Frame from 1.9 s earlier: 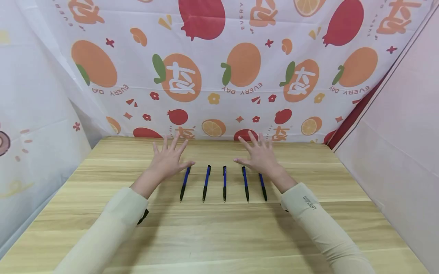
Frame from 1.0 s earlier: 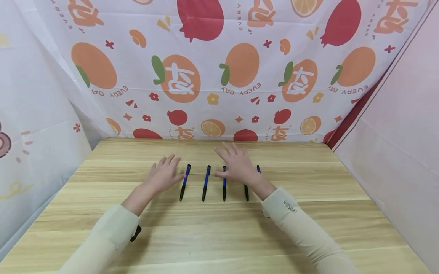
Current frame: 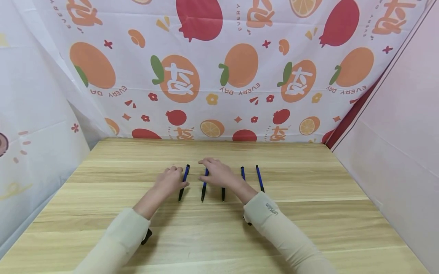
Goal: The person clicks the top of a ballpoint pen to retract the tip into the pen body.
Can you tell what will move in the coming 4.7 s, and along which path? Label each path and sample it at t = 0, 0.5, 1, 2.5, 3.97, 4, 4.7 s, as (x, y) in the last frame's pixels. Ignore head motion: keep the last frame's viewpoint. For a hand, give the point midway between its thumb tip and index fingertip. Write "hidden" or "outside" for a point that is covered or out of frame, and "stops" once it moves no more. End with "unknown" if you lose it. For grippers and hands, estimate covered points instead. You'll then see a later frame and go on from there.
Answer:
blue ballpoint pen: (184, 183) (184, 183) (184, 183) (194, 176) (199, 175) stops
left hand: (173, 178) (174, 183) (170, 182) (182, 176) (187, 179) stops
right hand: (186, 171) (184, 165) (182, 167) (186, 158) stops

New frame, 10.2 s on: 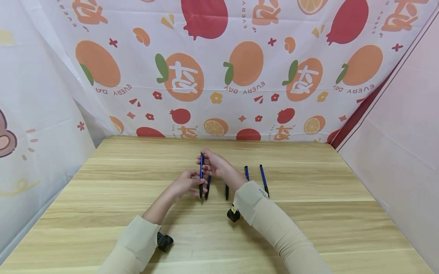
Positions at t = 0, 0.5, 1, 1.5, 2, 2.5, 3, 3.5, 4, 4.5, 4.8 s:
blue ballpoint pen: (202, 176) (201, 176) (200, 177) (197, 178) (194, 179) (190, 179) (190, 181) stops
left hand: (191, 180) (192, 181) (191, 182) (188, 183) (183, 185) (180, 183) (178, 186) (176, 188) (177, 186) (185, 178) (196, 180)
right hand: (187, 155) (188, 159) (187, 160) (184, 161) (181, 162) (180, 165) (180, 167) (182, 170) (183, 170) (194, 161) (201, 161)

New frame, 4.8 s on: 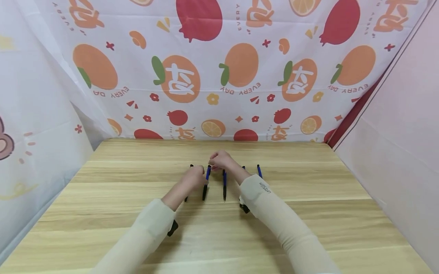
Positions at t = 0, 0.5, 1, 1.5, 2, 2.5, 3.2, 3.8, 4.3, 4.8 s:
blue ballpoint pen: (206, 183) (205, 183) (206, 182) (206, 178) (209, 176) stops
right hand: (198, 162) (198, 168) (197, 168) (196, 165) (196, 160) (195, 157) stops

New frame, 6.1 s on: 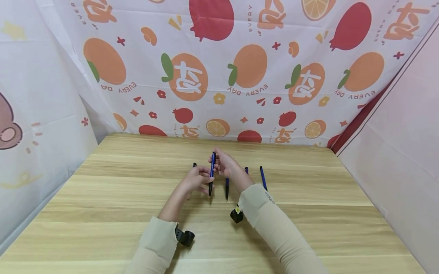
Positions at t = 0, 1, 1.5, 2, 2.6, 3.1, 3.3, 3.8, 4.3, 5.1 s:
left hand: (201, 177) (201, 177) (202, 178) (202, 177) (203, 179) (203, 179) (202, 179) (201, 179) (201, 182) (202, 189)
right hand: (199, 155) (200, 155) (201, 156) (200, 155) (201, 158) (201, 156) (201, 156) (200, 156) (200, 161) (201, 167)

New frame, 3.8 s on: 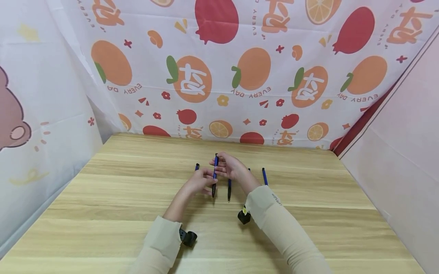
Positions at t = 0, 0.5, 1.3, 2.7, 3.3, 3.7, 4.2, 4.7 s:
left hand: (204, 179) (204, 183) (205, 189) (206, 189) (217, 182) (222, 184) stops
right hand: (203, 157) (203, 162) (204, 168) (208, 168) (217, 163) (223, 166) stops

